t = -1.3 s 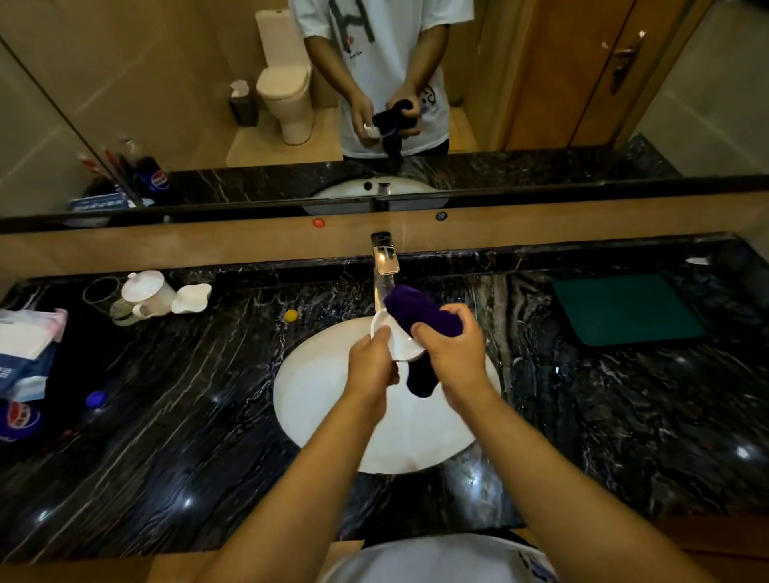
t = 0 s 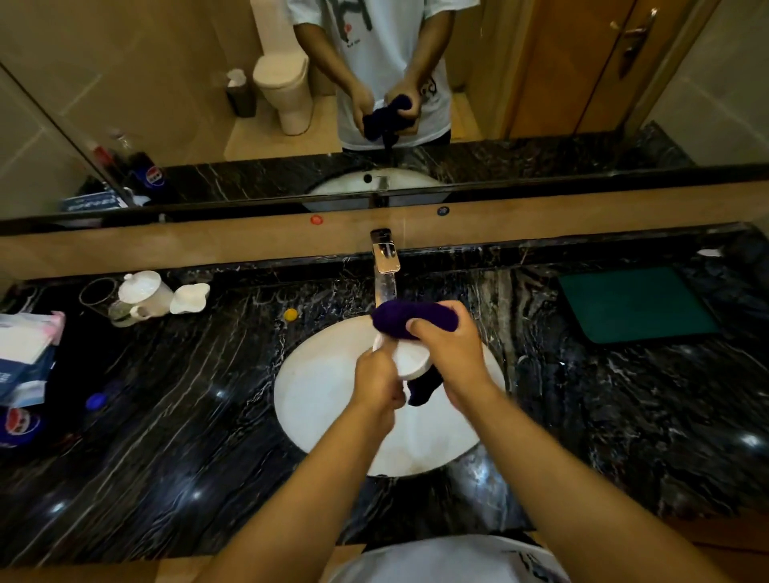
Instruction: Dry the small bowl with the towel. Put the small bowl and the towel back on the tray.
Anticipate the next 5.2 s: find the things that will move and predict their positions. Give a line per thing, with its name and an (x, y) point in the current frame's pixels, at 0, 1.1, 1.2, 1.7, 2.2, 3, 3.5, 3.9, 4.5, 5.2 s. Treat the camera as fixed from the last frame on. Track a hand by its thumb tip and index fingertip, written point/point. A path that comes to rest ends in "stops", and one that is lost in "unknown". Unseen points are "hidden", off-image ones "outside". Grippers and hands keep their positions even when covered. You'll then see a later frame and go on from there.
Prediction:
small white bowl: (405, 353) (397, 366) (398, 361) (396, 339) (380, 347) (405, 351) (389, 364) (389, 379) (447, 350) (593, 300)
dark purple towel: (415, 322) (403, 329) (406, 327) (417, 331) (436, 336) (424, 379) (412, 381) (400, 360) (504, 345) (710, 275)
left hand: (395, 344)/(408, 352) (386, 352)/(399, 361) (399, 364)/(410, 367) (389, 335)/(403, 335) (374, 340)/(382, 334) (396, 324)/(416, 326) (385, 318)/(404, 328) (390, 326)/(404, 340) (444, 343)/(441, 331) (585, 298)/(587, 288)
right hand: (408, 329)/(424, 315) (395, 333)/(414, 322) (413, 317)/(424, 312) (422, 313)/(415, 310) (430, 314)/(432, 293) (403, 378)/(419, 374) (390, 381)/(398, 375) (390, 368)/(389, 356) (527, 357)/(518, 308) (706, 263)/(726, 238)

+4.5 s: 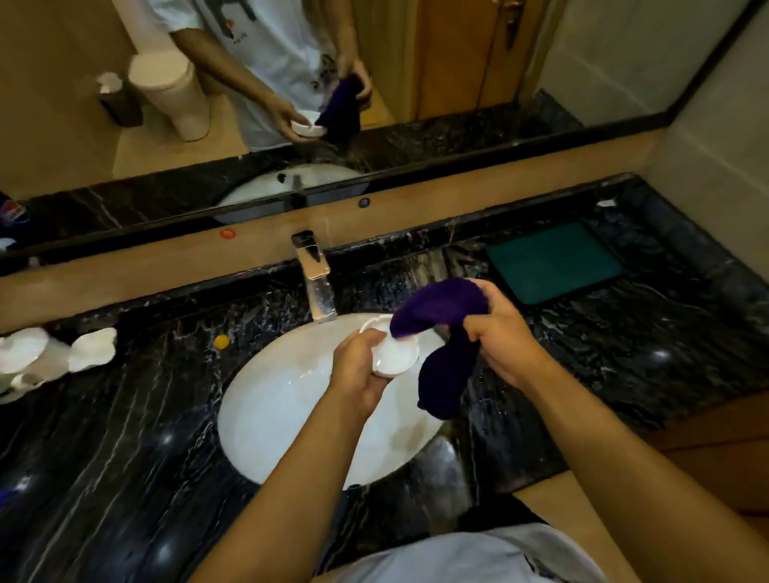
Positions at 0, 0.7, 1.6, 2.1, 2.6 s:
small white bowl: (390, 346) (517, 266) (535, 249) (530, 259) (526, 266)
dark purple towel: (443, 331) (608, 225) (604, 213) stops
left hand: (387, 340)/(381, 328) (510, 266)/(509, 255) (524, 250)/(527, 243) (515, 259)/(511, 254) (506, 259)/(504, 258)
right hand: (467, 338)/(449, 292) (603, 215)/(614, 189) (560, 233)/(551, 232) (548, 252)/(537, 250) (544, 260)/(533, 256)

